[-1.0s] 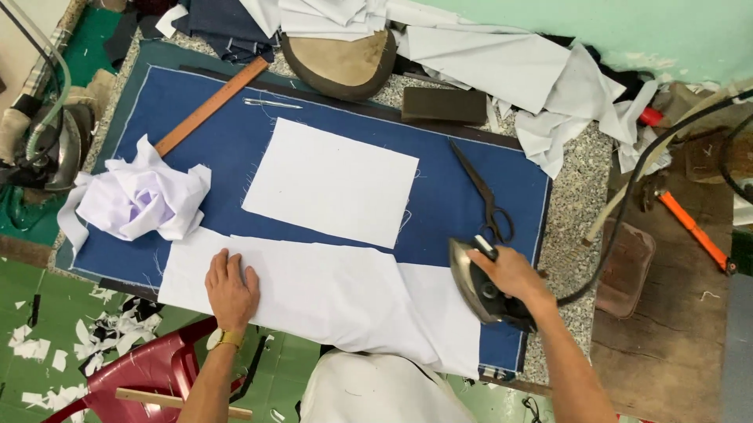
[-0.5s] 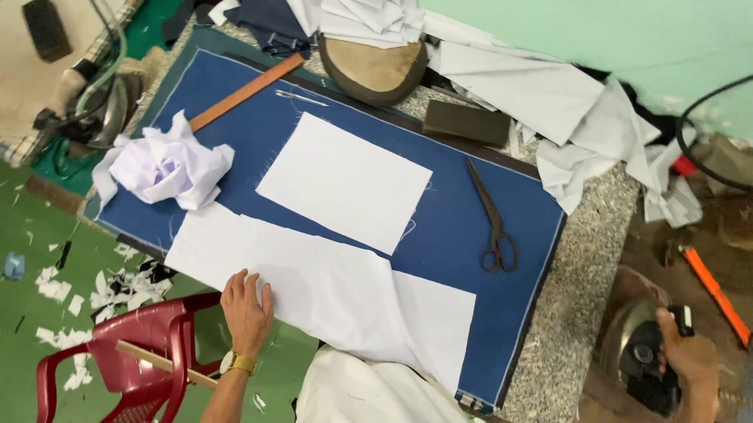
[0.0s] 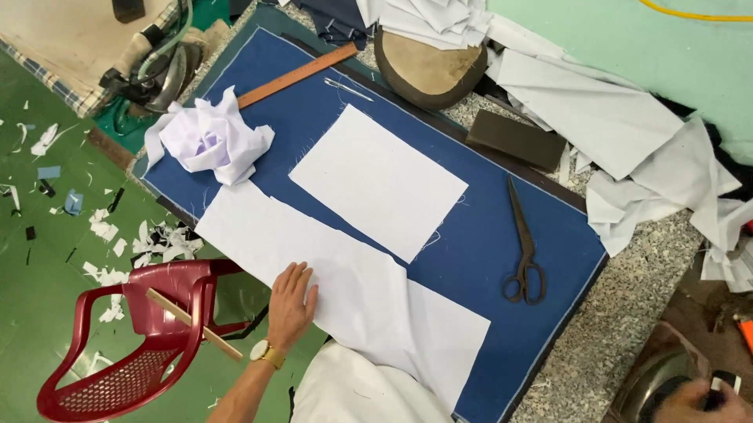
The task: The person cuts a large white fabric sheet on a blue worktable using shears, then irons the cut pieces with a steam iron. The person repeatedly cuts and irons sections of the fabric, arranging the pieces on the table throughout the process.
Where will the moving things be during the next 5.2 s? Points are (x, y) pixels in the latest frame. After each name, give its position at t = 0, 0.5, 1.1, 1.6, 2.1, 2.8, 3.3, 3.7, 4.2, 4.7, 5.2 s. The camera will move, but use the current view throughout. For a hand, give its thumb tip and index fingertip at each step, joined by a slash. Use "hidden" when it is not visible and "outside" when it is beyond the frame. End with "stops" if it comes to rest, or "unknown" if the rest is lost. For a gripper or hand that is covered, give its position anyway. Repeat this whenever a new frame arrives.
steam iron with black handle: (668, 392) (638, 349) stops
large black tailor's shears: (524, 247) (523, 244) (507, 278) (468, 240) (463, 232) (436, 212) (403, 188) (372, 168) (330, 140) (278, 115) (391, 146)
left hand: (317, 286)/(312, 271) (401, 277)/(407, 248) (401, 277)/(408, 250) (399, 276)/(407, 249) (400, 276)/(407, 249) (400, 276)/(407, 249) (399, 277)/(407, 249) (398, 276)/(406, 251) (395, 271)/(401, 247) (394, 274)/(401, 249) (354, 210)/(351, 193)
right hand: (715, 383)/(734, 383) (518, 290)/(523, 269) (530, 304)/(530, 296) (485, 273)/(488, 261) (487, 268)/(492, 258) (459, 254)/(469, 247) (430, 234)/(440, 231) (408, 218)/(422, 217) (383, 195)/(391, 208) (348, 176)/(365, 192) (457, 206)/(471, 194)

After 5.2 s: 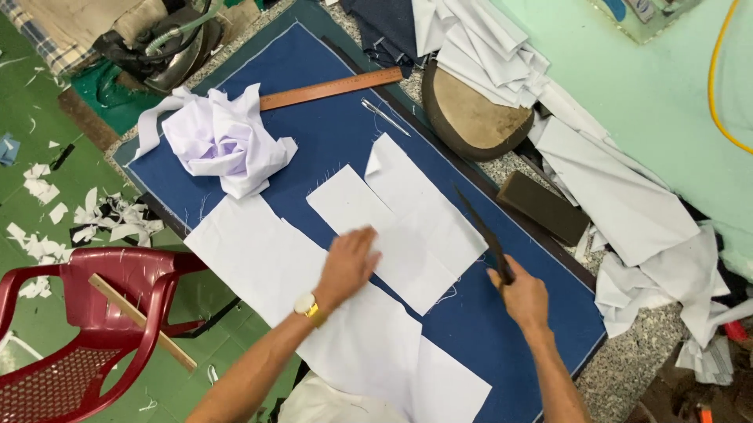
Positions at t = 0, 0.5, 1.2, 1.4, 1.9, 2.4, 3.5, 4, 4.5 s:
large black tailor's shears: (489, 241) (576, 314) (660, 281) stops
small white fabric piece: (384, 240) (392, 242) (432, 203) (427, 201) (416, 204) (493, 117) (486, 98) stops
white fabric strip: (426, 202) (426, 202) (426, 202) (426, 202) (424, 200) (499, 113) (491, 101) stops
crumpled pale lavender cloth: (224, 141) (224, 141) (224, 141) (224, 141) (224, 141) (224, 141) (224, 141) (241, 126) (163, 266)
left hand: (379, 254)/(377, 234) (335, 189)/(334, 186) (402, 136)/(406, 128) (388, 133)/(390, 127) (379, 161)/(371, 155) (437, 64)/(415, 58) (236, 270)/(173, 237) (235, 142)/(228, 128) (121, 260)/(135, 213)
right hand: (488, 271)/(500, 258) (566, 342)/(573, 320) (482, 257)/(492, 263) (480, 248)/(491, 252) (459, 252)/(465, 256) (578, 174)/(586, 175) (480, 328)/(501, 313) (380, 308)/(402, 294) (196, 254)/(199, 240)

